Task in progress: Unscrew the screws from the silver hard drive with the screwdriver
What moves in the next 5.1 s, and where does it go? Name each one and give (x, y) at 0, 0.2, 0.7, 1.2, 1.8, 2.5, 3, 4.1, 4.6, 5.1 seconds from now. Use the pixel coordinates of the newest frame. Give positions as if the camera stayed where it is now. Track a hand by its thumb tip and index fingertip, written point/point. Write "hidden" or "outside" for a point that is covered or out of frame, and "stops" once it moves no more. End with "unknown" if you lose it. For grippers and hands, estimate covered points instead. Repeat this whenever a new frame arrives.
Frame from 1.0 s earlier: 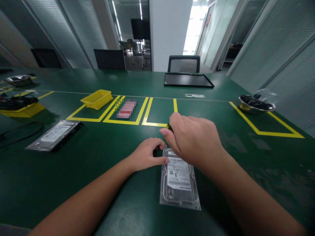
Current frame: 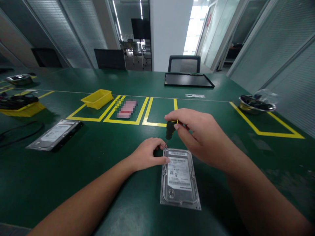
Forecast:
black and yellow screwdriver: (169, 132) (168, 134) (167, 132) (168, 132) (168, 133) (167, 133) (170, 129) (176, 128) (172, 128) (170, 128)
right hand: (178, 125)/(165, 121) (173, 127)/(163, 126) (177, 125)/(162, 119) (176, 125)/(165, 121) (178, 125)/(163, 122) (172, 127)/(164, 121) (160, 130)/(173, 126) (163, 123)/(181, 126) (161, 125)/(173, 125) (168, 125)/(163, 120)

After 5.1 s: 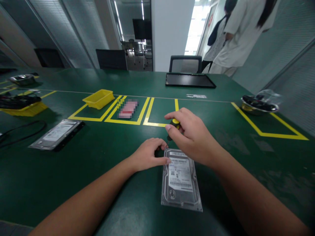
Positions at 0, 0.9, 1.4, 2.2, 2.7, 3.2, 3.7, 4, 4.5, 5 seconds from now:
black and yellow screwdriver: (172, 128) (181, 123) (213, 132) (230, 147) (230, 149) (224, 150) (236, 157) (241, 163) (242, 165) (243, 169)
left hand: (172, 161)/(167, 150) (171, 161)/(168, 146) (172, 168)/(169, 142) (189, 215)/(196, 182) (187, 225)/(205, 185) (187, 218)/(205, 182) (197, 222)/(208, 184) (195, 170)/(194, 151) (184, 161)/(175, 138) (184, 167)/(176, 139)
right hand: (170, 125)/(165, 120) (179, 120)/(182, 114) (201, 133)/(206, 118) (211, 156)/(200, 146) (209, 158)/(200, 150) (213, 160)/(203, 157) (211, 160)/(204, 157) (211, 161)/(204, 158) (211, 162)/(204, 157) (213, 164)/(206, 153)

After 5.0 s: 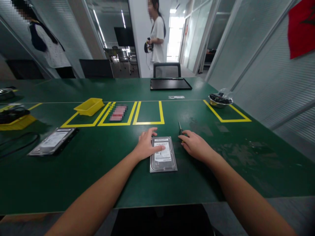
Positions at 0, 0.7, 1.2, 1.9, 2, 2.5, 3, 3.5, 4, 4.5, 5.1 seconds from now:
right hand: (183, 142)/(179, 137) (225, 138)/(227, 139) (253, 147)/(257, 147) (255, 152)/(254, 151) (255, 152)/(253, 150) (225, 139)/(224, 138) (167, 138)/(164, 138) stops

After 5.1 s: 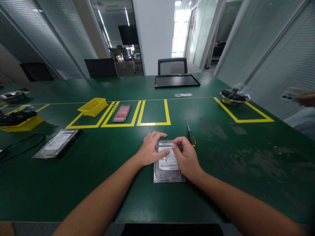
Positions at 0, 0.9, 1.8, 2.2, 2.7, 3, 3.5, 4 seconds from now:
left hand: (168, 151)/(167, 136) (170, 150)/(172, 149) (169, 150)/(171, 150) (168, 150)/(172, 149) (166, 145)/(168, 144) (166, 144)/(168, 143) (163, 139)/(162, 140) (163, 140)/(165, 140)
right hand: (175, 145)/(174, 144) (173, 148)/(173, 147) (173, 149)/(172, 149) (175, 149)/(174, 148) (175, 149)/(174, 148) (174, 151)/(174, 152) (178, 145)/(178, 138) (175, 149)/(177, 145)

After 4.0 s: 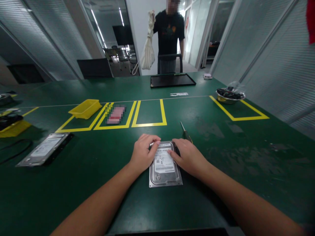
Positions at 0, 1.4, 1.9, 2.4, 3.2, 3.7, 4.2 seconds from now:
left hand: (158, 142)/(160, 141) (166, 149)/(165, 150) (166, 146)/(167, 147) (167, 143)/(168, 143) (169, 138)/(171, 141) stops

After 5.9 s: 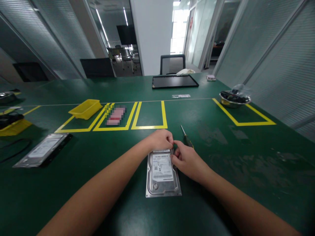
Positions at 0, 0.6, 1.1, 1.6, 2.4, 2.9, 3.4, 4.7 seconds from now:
black and yellow screwdriver: (186, 138) (186, 138) (186, 138) (183, 136) (184, 136) (188, 133) (206, 124) (179, 126)
left hand: (169, 147)/(172, 147) (169, 140)/(170, 141) (167, 149)/(168, 147) (164, 152)/(165, 153) (166, 151)/(164, 153) (165, 151)/(165, 153) (166, 152)/(165, 154) (169, 153)/(172, 146)
right hand: (173, 155)/(170, 146) (173, 156)/(170, 144) (175, 151)/(174, 148) (184, 144)/(185, 142) (185, 145)/(186, 140) (190, 136)/(192, 133) (215, 122)/(214, 115) (181, 116)/(179, 113)

